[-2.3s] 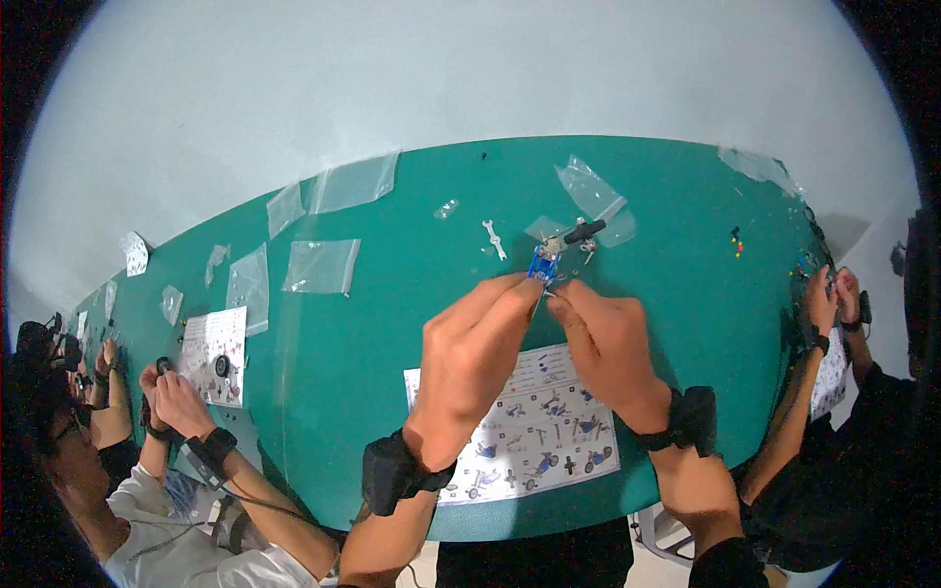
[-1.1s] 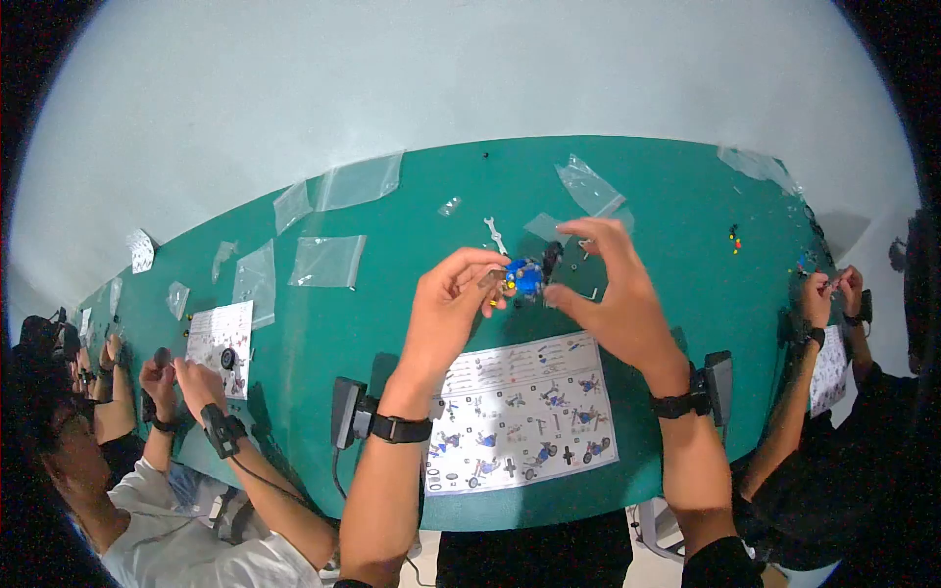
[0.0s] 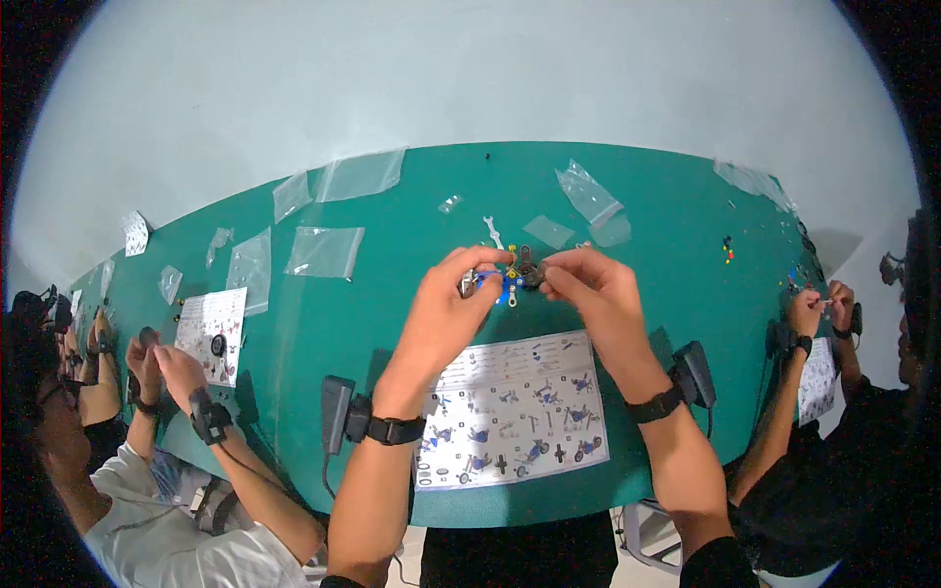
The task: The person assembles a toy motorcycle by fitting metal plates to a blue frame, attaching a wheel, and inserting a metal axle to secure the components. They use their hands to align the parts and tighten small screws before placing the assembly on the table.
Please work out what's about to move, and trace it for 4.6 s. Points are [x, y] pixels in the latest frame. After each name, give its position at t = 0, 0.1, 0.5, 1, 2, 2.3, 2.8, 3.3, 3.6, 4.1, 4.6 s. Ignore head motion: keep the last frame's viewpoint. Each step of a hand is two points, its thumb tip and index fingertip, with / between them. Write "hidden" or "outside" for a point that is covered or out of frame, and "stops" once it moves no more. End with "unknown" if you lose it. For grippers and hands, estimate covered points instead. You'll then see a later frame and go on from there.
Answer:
blue and metal toy motorcycle assembly: [503, 278] [502, 279] [489, 296] [488, 304] [483, 317] [482, 316] [482, 311] [491, 298] [500, 287] stops
left hand: [498, 278]/[505, 263] [497, 284]/[505, 268] [488, 295]/[493, 270] [487, 301]/[491, 293] [483, 312]/[491, 309] [481, 311]/[486, 308] [479, 303]/[481, 297] [489, 295]/[485, 268] [497, 280]/[489, 253] [508, 293]/[506, 269] [500, 284]/[502, 255]
right hand: [550, 271]/[543, 267] [547, 274]/[541, 269] [527, 296]/[524, 283] [524, 298]/[522, 301] [525, 304]/[512, 299] [528, 294]/[523, 298] [528, 296]/[527, 304] [532, 289]/[528, 293] [543, 272]/[534, 278] [541, 278]/[532, 283] [539, 278]/[525, 279]

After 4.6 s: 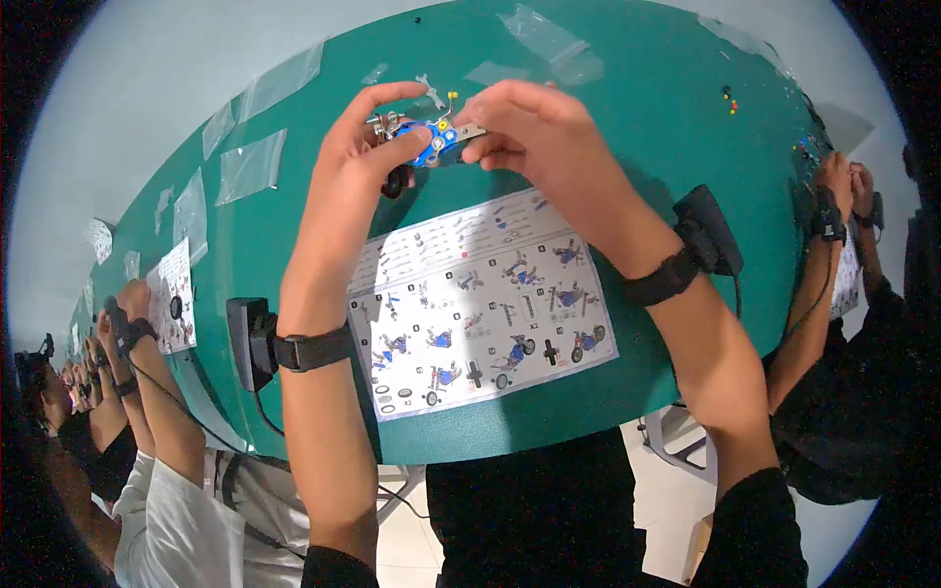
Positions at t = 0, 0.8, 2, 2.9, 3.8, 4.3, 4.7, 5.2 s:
blue and metal toy motorcycle assembly: [428, 141] [427, 122] [440, 132] [461, 85] [432, 86] [408, 101] [432, 106] [447, 100]
small thin metal screwdriver: hidden hidden hidden [524, 127] [524, 127] [528, 135] [540, 109] [464, 102]
left hand: [426, 132]/[427, 99] [434, 132]/[422, 77] [445, 135]/[439, 100] [476, 141]/[470, 94] [433, 112]/[426, 90] [399, 104]/[396, 100] [428, 111]/[423, 99] [432, 109]/[436, 95]
right hand: [475, 111]/[459, 120] [482, 106]/[469, 73] [489, 118]/[475, 112] [513, 80]/[516, 84] [507, 86]/[495, 77] [549, 124]/[554, 102] [557, 129]/[570, 112] [487, 91]/[487, 88]

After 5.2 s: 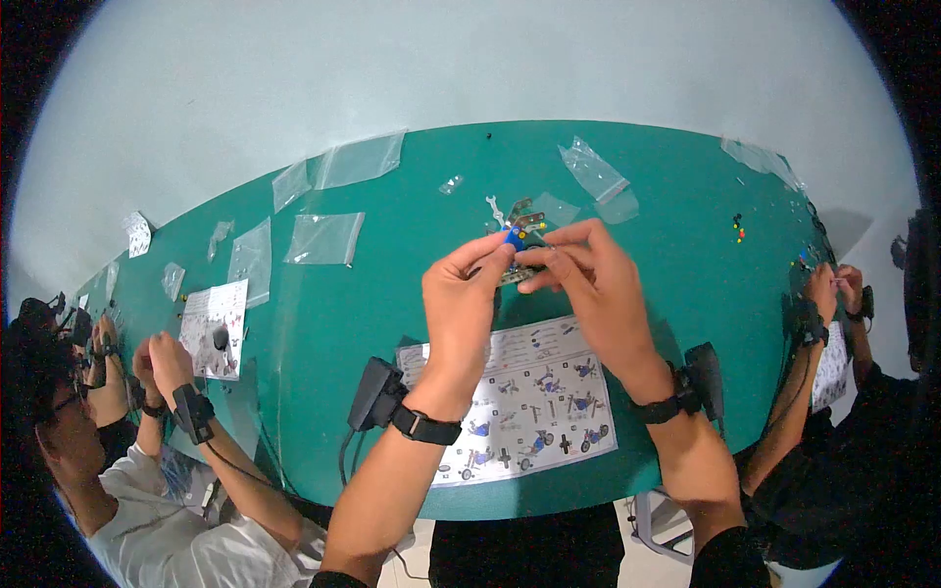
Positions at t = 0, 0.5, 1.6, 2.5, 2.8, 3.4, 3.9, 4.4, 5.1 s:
blue and metal toy motorcycle assembly: [518, 241] [520, 243] [496, 240] [518, 243] [521, 245] [514, 243] [505, 247] [511, 252] [523, 251]
small thin metal screwdriver: [535, 253] [534, 246] [537, 253] [533, 252] [534, 251] [538, 252] [535, 254] [536, 256] [559, 263]
left hand: [506, 247]/[509, 233] [507, 247]/[513, 241] [508, 259]/[509, 239] [509, 248]/[512, 240] [510, 250]/[514, 244] [513, 256]/[512, 241] [512, 263]/[510, 249] [518, 269]/[517, 253] [529, 271]/[533, 250]
right hand: [554, 248]/[552, 242] [546, 259]/[552, 259] [546, 264]/[549, 276] [542, 262]/[536, 260] [542, 264]/[528, 251] [547, 264]/[530, 253] [543, 265]/[532, 273] [546, 273]/[539, 265] [562, 244]/[544, 272]

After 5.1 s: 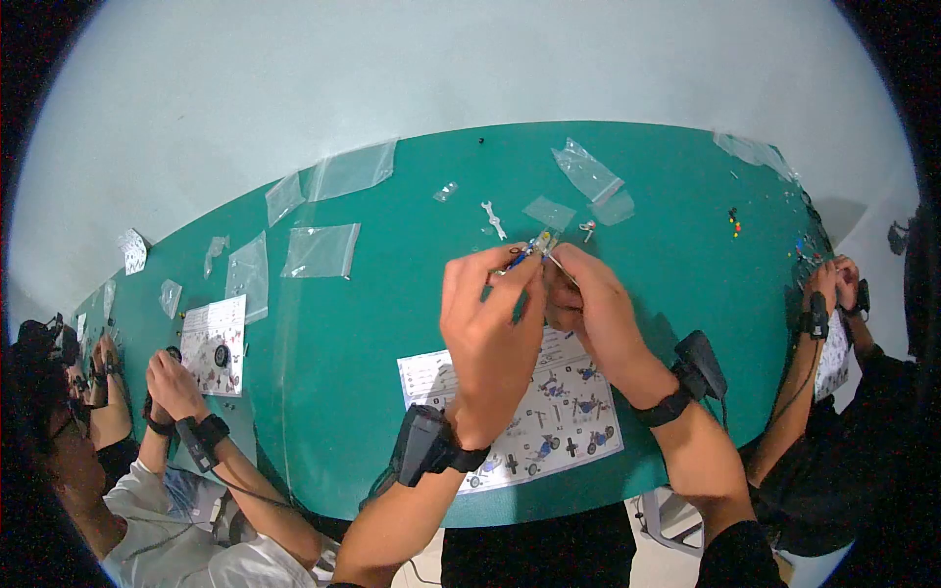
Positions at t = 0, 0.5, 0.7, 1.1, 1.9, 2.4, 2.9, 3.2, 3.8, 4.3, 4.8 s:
right hand: [562, 247]/[545, 276] [554, 263]/[562, 257] [548, 268]/[563, 264] [549, 264]/[563, 261] [561, 261]/[563, 254] [549, 272]/[566, 263] [548, 265]/[550, 247] [547, 267]/[551, 248] [540, 269]/[545, 251] stops

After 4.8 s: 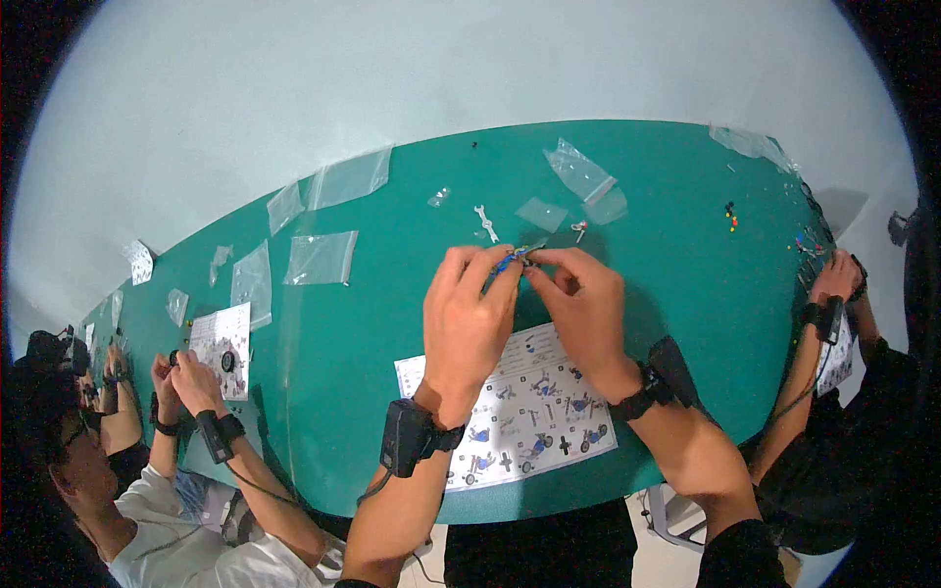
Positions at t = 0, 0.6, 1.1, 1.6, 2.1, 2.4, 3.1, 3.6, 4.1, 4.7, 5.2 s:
blue and metal toy motorcycle assembly: [509, 260] [509, 262] [506, 262] [503, 259] [499, 258] [508, 253] [491, 253] [505, 261] [499, 261] [479, 251] [500, 260]
small thin metal screwdriver: hidden hidden hidden hidden hidden hidden hidden [522, 284] [520, 276] [501, 279] [521, 261]
left hand: [509, 285]/[516, 262] [512, 286]/[519, 267] [512, 286]/[519, 267] [509, 280]/[515, 262] [507, 279]/[509, 259] [510, 275]/[511, 258] [492, 265]/[492, 250] [512, 268]/[509, 258] [498, 269]/[497, 263] [480, 260]/[477, 256] [498, 266]/[496, 257]
right hand: [533, 272]/[537, 259] [533, 274]/[537, 257] [535, 275]/[537, 259] [533, 274]/[535, 257] [522, 283]/[528, 271] [529, 278]/[531, 264] [572, 286]/[565, 273] [536, 259]/[541, 262] [539, 265]/[549, 271] [520, 286]/[528, 286] [531, 274]/[542, 282]

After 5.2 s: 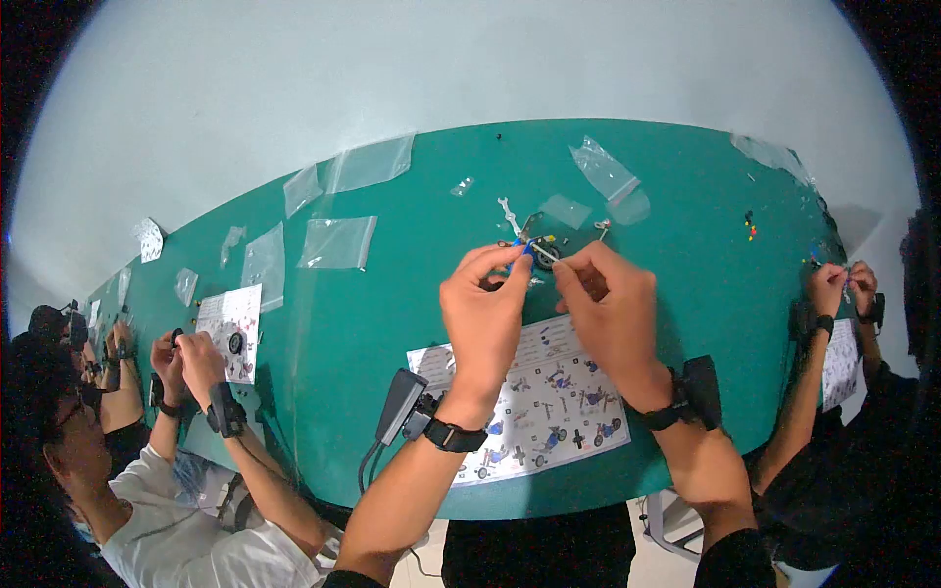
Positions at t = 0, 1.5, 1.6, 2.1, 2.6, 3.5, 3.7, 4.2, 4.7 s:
blue and metal toy motorcycle assembly: [525, 251] [520, 240] [521, 241] [525, 243] [524, 246] [525, 249] [525, 251] [525, 253] [513, 236]
small thin metal screwdriver: [547, 254] [555, 251] [556, 252] [553, 256] [556, 250] [557, 257] [558, 255] [559, 260] [561, 271]
left hand: [524, 258]/[522, 249] [520, 262]/[534, 241] [520, 263]/[534, 242] [529, 264]/[535, 242] [526, 264]/[538, 244] [529, 272]/[540, 245] [533, 273]/[541, 249] [532, 272]/[542, 247] [518, 255]/[523, 241]
right hand: [557, 267]/[567, 276] [556, 271]/[567, 268] [559, 268]/[574, 264] [550, 273]/[544, 271] [558, 264]/[548, 267] [557, 272]/[559, 274] [559, 273]/[567, 270] [559, 272]/[565, 269] [571, 281]/[575, 271]

